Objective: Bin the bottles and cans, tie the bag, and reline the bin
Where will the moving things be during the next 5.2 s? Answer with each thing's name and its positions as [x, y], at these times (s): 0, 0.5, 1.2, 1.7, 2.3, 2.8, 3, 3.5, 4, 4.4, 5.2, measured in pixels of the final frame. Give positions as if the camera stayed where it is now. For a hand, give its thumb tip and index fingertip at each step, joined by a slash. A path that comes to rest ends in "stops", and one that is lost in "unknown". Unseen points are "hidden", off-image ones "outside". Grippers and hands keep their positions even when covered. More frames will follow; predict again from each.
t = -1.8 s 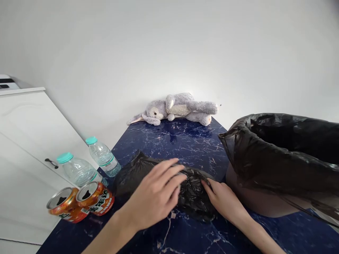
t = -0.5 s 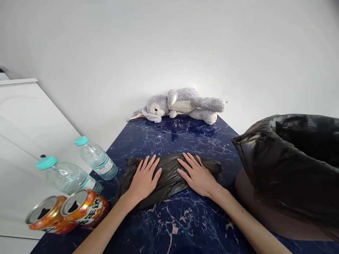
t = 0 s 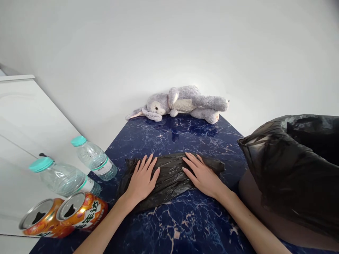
spare black trash bag: [171, 178] [169, 179] [173, 174] [177, 172] [179, 168] [183, 169] [183, 172] [195, 192] [210, 217] [203, 195] [200, 186]
left hand: [160, 170]/[158, 158] [159, 170]/[157, 158] [160, 168]/[162, 160] [163, 173]/[167, 164] [162, 173]/[162, 162] [152, 169]/[160, 168] [135, 160]/[154, 168] [166, 179]/[178, 175] [178, 216]/[177, 225] [180, 205]/[177, 220] [177, 189]/[171, 207]
right hand: [184, 170]/[182, 159] [183, 175]/[176, 170] [165, 200]/[166, 202] [183, 166]/[184, 171] [185, 177]/[180, 157] [184, 176]/[178, 176] [189, 182]/[183, 183] unknown

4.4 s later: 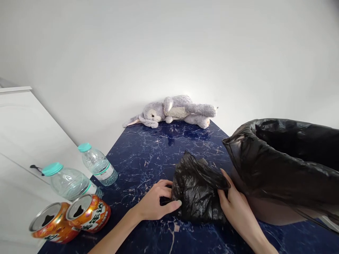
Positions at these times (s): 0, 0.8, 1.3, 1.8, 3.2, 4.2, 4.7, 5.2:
spare black trash bag: [199, 190] [194, 182] [191, 179] [185, 179] [177, 177] [195, 157] [215, 152] [213, 154]
left hand: [179, 199]/[176, 213] [175, 187]/[171, 204] [182, 200]/[184, 180] [181, 199]/[179, 171] [162, 178]/[163, 168] [163, 181]/[166, 178] [164, 182]/[167, 182] [166, 184]/[170, 185]
right hand: [219, 184]/[221, 168] [187, 195]/[187, 175] [184, 195]/[182, 176] [186, 202]/[182, 181] [170, 202]/[167, 182] [172, 171]/[179, 158] [201, 158]/[209, 155] [177, 172]/[173, 169]

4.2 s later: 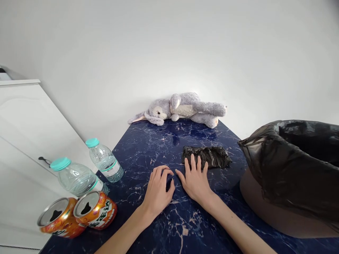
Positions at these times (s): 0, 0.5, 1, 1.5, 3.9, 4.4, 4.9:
spare black trash bag: [207, 157] [227, 153] stops
brown plastic waste bin: [289, 212] [289, 212] [289, 212] [289, 212] hidden hidden [200, 169]
black bin liner: [297, 166] [297, 166] [297, 166] [297, 166] hidden hidden [203, 151]
left hand: [170, 180]/[174, 177] [171, 181]/[175, 182] [174, 184]/[178, 184] [177, 184]/[182, 176] [177, 186]/[183, 179] [178, 186]/[174, 162] [175, 190]/[173, 162]
right hand: [179, 170]/[187, 157] [210, 158]/[218, 156] [185, 171]/[180, 168] [184, 172]/[179, 165] unknown

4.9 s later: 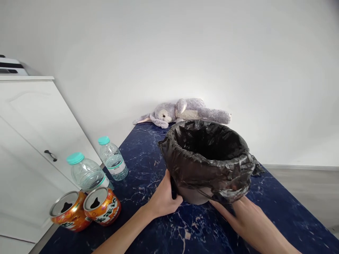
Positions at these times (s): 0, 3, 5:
brown plastic waste bin: [204, 173] [208, 164] [208, 164]
clear bottle with teal cap: [89, 174] [89, 174] [76, 173]
left hand: [179, 192]/[179, 164] [161, 170]/[172, 178] [159, 167]/[164, 172]

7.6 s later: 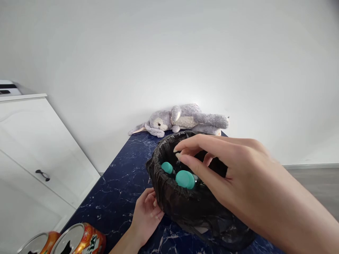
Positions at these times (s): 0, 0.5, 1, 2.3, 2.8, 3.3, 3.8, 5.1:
orange soda can: [81, 242] [81, 242] [75, 252] [173, 118] [190, 162] [194, 168] stops
right hand: [187, 155]/[176, 156] [98, 230]/[95, 248] outside unknown

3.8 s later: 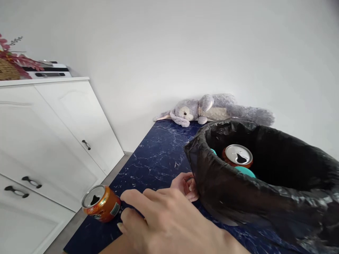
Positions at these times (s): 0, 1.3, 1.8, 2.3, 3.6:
orange soda can: [102, 203] hidden hidden [332, 77] [280, 147]
left hand: [194, 174]/[189, 185] [193, 170]/[186, 183] [192, 168]/[184, 180] [190, 167]/[184, 178] [188, 167]/[184, 176]

